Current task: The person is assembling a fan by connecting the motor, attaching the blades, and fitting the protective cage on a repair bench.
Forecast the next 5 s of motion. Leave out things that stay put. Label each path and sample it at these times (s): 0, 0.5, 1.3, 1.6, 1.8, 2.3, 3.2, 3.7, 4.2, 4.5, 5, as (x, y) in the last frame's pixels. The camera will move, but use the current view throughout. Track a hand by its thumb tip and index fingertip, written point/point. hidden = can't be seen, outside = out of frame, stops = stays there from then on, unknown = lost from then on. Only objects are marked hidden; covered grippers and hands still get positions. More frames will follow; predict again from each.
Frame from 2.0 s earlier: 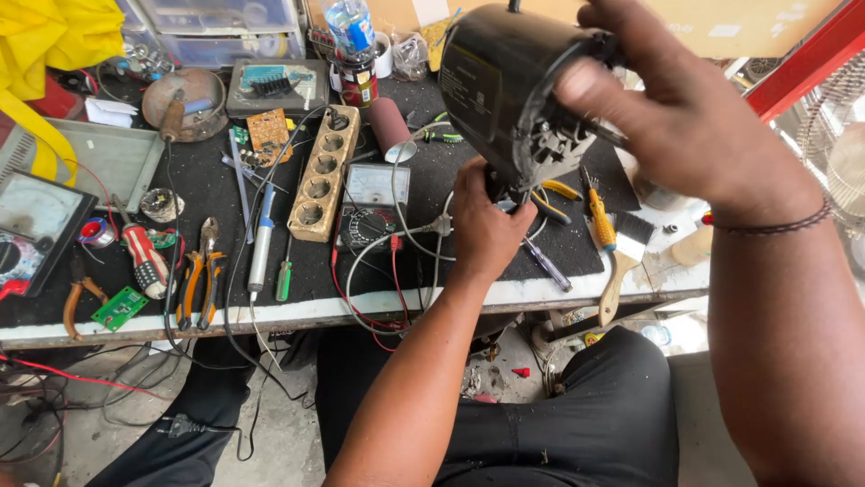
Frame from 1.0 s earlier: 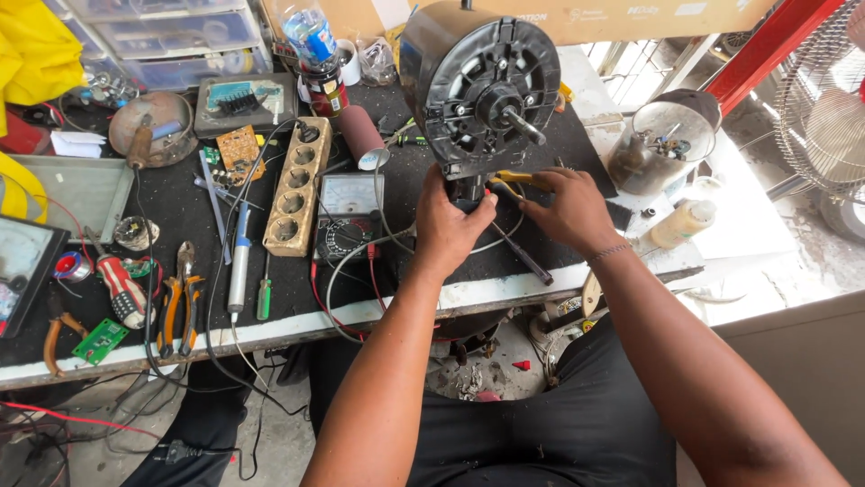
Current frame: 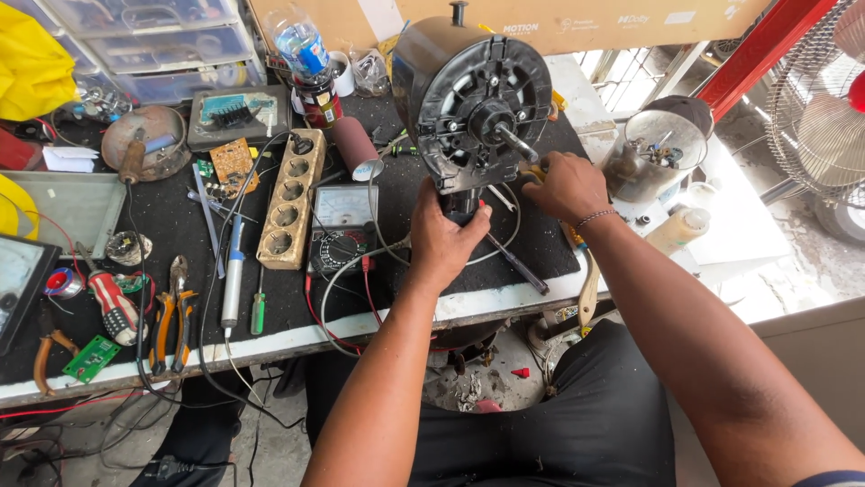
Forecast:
grey power plug with cord: (404, 242) (404, 242) (404, 242) (404, 242) (404, 242) (404, 242) (404, 242) (404, 242) (404, 242) (409, 228) (320, 197)
yellow-handled pliers: (535, 170) (538, 181) (544, 199) stops
clear purple screwdriver: (522, 268) (522, 268) (522, 268) (507, 250) hidden hidden hidden (559, 254) stops
left hand: (486, 212)/(458, 178) (489, 210)/(460, 179) (490, 215)/(452, 171) (491, 214)/(454, 174) (491, 214)/(451, 173) (491, 215)/(449, 171) (495, 220)/(450, 171) (476, 228)/(435, 176) (412, 244)/(404, 222) (412, 234)/(406, 222) (339, 215)/(343, 196)
right hand: (528, 187)/(543, 167) (478, 201)/(485, 182) (497, 232)/(500, 221) (496, 259)/(495, 238) (523, 238)/(524, 211) (464, 176)/(468, 167) (476, 227)/(469, 197) (428, 206)/(448, 184) stops

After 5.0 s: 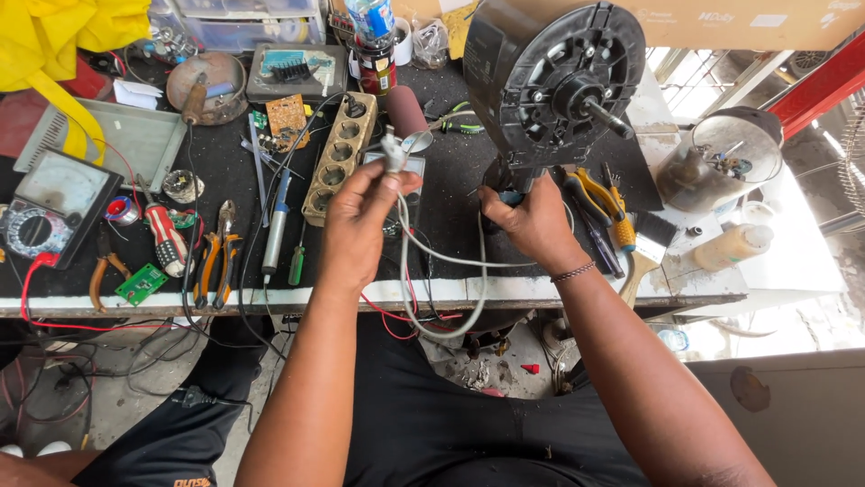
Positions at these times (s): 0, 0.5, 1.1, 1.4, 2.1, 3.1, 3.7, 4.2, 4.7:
grey power plug with cord: (393, 152) (431, 166) (433, 195) (433, 194) (409, 187) (312, 183) (324, 199) (318, 199) (325, 203)
left hand: (395, 178)/(400, 160) (431, 189)/(434, 163) (381, 193)/(390, 175) (411, 215)/(407, 202) (404, 199)/(411, 173) (307, 184)/(302, 180) (302, 174)/(302, 186) (310, 180)/(309, 187) (452, 191)/(427, 152)

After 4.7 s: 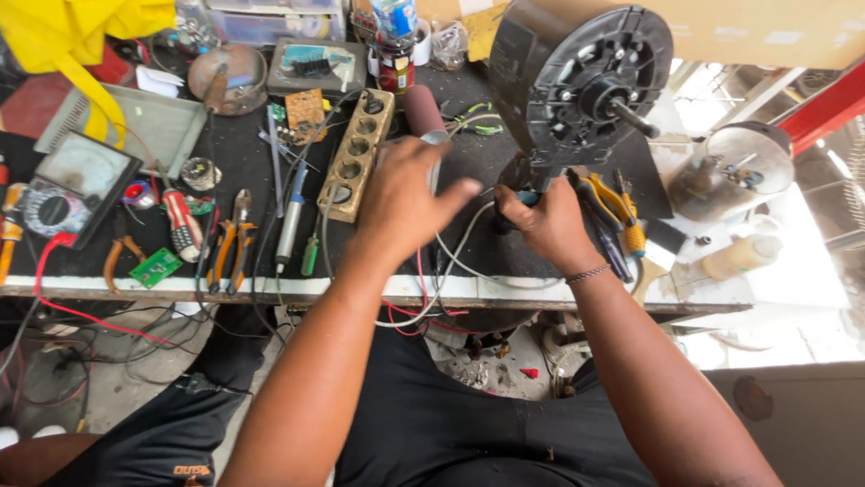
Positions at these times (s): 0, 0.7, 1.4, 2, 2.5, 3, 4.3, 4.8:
left hand: (471, 185)/(448, 146) (565, 190)/(537, 143) (555, 200)/(529, 152) (556, 197)/(528, 149) (556, 199)/(527, 150) (557, 203)/(526, 153) stops
right hand: (494, 188)/(509, 168) (508, 227)/(524, 160) (544, 203)/(545, 187) (551, 193)/(541, 199) (544, 221)/(543, 196) (504, 228)/(521, 218) (513, 228)/(523, 225) (513, 227)/(522, 224)

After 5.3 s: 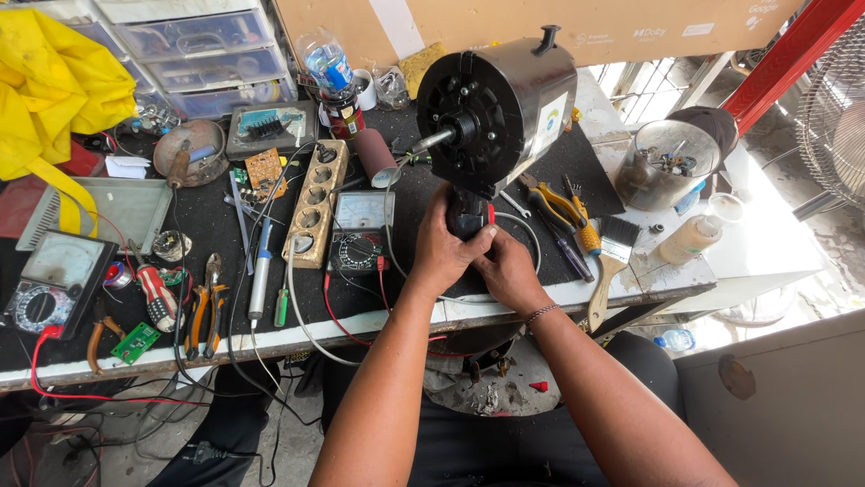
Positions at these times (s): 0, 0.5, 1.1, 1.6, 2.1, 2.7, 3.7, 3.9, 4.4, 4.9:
black fan motor: (493, 119) (491, 119) (481, 118) (481, 118) (488, 118) (487, 114) (473, 115) (471, 114) stops

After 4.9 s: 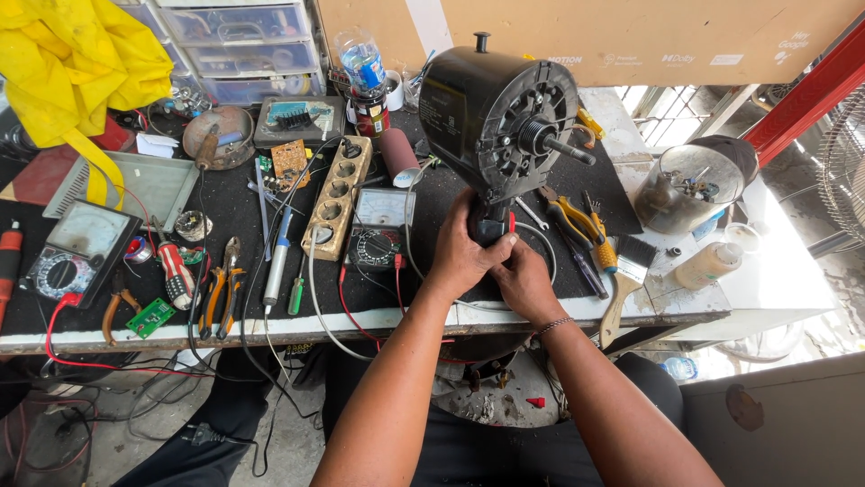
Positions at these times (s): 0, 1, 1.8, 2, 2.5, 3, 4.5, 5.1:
black fan motor: (497, 124) (509, 123) (520, 124) (512, 127) (510, 125) (512, 127) (535, 130) (532, 131)
right hand: (484, 258)/(492, 254) (515, 228)/(509, 211) (508, 213)/(503, 221) (508, 221)/(504, 219) (512, 223)/(505, 234) (513, 222)/(505, 231) (517, 216)/(510, 243) (526, 221)/(515, 220)

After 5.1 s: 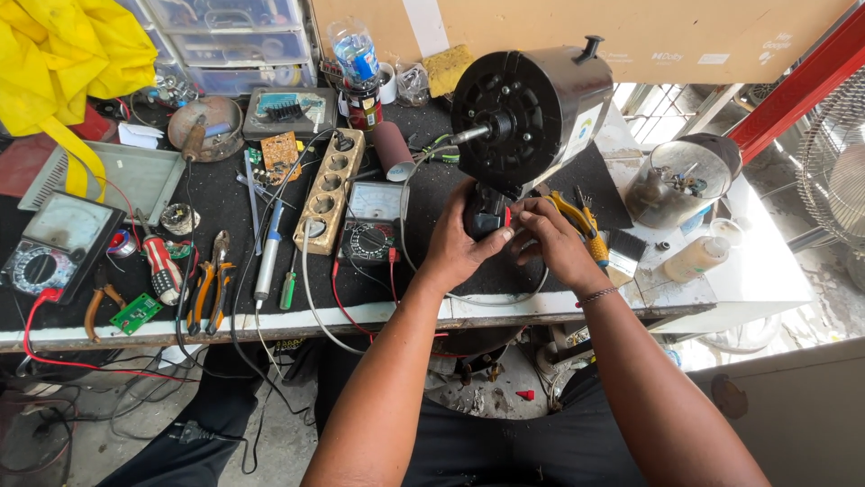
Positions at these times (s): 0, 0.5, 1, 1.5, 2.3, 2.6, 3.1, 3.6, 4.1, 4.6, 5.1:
black fan motor: (528, 124) (529, 123) (529, 123) (525, 125) (522, 122) (533, 117) (525, 119) (518, 115) (510, 117) stops
grey power plug with cord: (315, 229) (315, 229) (315, 229) (315, 229) (315, 229) (316, 227) (319, 223) (316, 228) (314, 227) (361, 203) (471, 329)
left hand: (514, 233)/(480, 175) (514, 235)/(481, 177) (514, 235)/(481, 177) (513, 235)/(480, 178) (498, 255)/(462, 180) (359, 205)/(343, 185) (326, 227)/(316, 234) (326, 232)/(307, 226) (334, 235)/(301, 215) (358, 199)/(351, 197) (473, 366)/(482, 359)
right hand: (521, 214)/(509, 214) (510, 217)/(506, 224) (509, 217)/(501, 228) (513, 209)/(507, 236) (468, 227)/(488, 201) (467, 229)/(488, 205) (468, 231)/(486, 202) (472, 229)/(490, 196) (467, 229)/(485, 193) (467, 229)/(483, 194) (469, 225)/(482, 204)

